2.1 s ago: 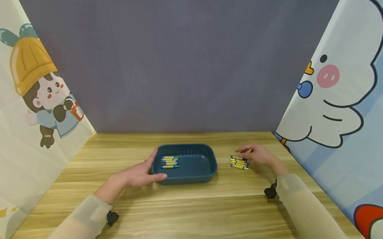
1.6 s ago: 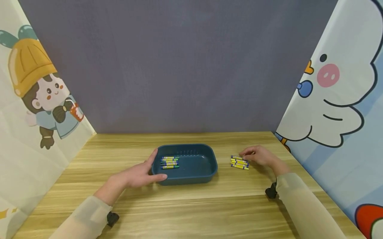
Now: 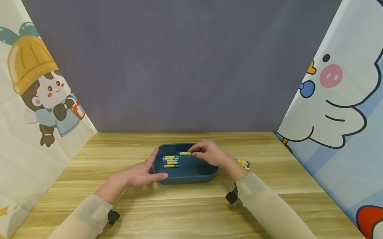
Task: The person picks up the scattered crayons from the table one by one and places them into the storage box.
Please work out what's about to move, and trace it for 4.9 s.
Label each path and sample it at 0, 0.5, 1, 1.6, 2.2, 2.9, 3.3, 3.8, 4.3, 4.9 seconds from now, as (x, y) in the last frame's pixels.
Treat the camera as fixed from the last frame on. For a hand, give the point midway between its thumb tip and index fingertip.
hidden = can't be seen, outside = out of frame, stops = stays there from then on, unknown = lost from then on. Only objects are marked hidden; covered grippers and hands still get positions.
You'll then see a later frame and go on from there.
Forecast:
dark blue crayon with yellow wrapper: (186, 153) (169, 165) (169, 168) stops
pale yellow crayon: (241, 160) (241, 160) (241, 160) (241, 160) (241, 160) (242, 159) (245, 159) (231, 150) (201, 150) (170, 164)
right hand: (192, 154) (172, 165) (174, 170) (181, 158) (233, 155) (248, 158) (252, 161) (237, 152) (208, 152) (176, 165)

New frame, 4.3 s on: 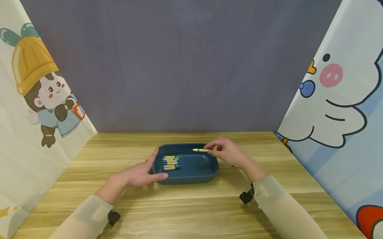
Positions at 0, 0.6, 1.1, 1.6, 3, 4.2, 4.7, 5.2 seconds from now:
pale yellow crayon: (201, 150) (171, 164) (171, 171) stops
bright yellow crayon: (240, 162) (240, 162) (240, 162) (240, 162) (240, 162) (236, 152) (199, 149) (188, 153)
right hand: (208, 152) (176, 165) (175, 171) (176, 172) (238, 159) (242, 154) (206, 150) (193, 153)

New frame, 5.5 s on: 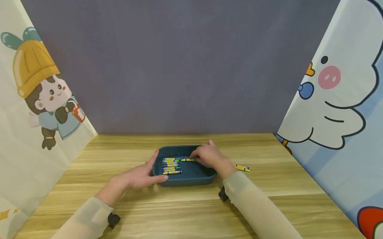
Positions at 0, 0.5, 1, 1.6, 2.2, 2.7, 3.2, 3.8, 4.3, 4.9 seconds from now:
golden yellow crayon: (241, 167) (241, 167) (241, 167) (241, 167) (241, 167) (247, 165) (238, 157) (205, 151) (188, 157) (189, 163)
right hand: (194, 160) (193, 161) (192, 160) (213, 150) (245, 167) (253, 167) (243, 159) (210, 152) (191, 158) (192, 165)

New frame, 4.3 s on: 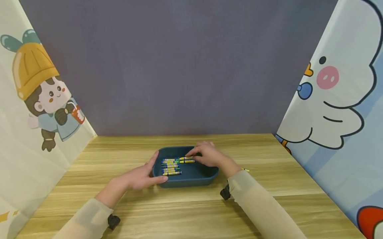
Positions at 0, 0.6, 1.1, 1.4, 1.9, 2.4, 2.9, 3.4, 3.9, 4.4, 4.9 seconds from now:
yellow crayon: (246, 170) (246, 170) (246, 170) (246, 170) (246, 170) (240, 168) (241, 167) (237, 162) (220, 153) (197, 154) (188, 157)
right hand: (190, 159) (191, 165) (190, 163) (191, 153) (218, 154) (241, 171) (243, 170) (240, 162) (223, 154) (199, 155) (189, 159)

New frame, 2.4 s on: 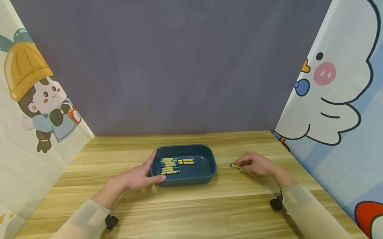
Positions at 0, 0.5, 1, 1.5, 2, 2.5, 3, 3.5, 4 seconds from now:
yellow crayon: (238, 166) (238, 165) (234, 160) (217, 151) (194, 153) (185, 156) (187, 162) (187, 165) (188, 166)
right hand: (239, 169) (241, 168) (238, 161) (221, 153) (197, 154) (187, 158) (188, 162) stops

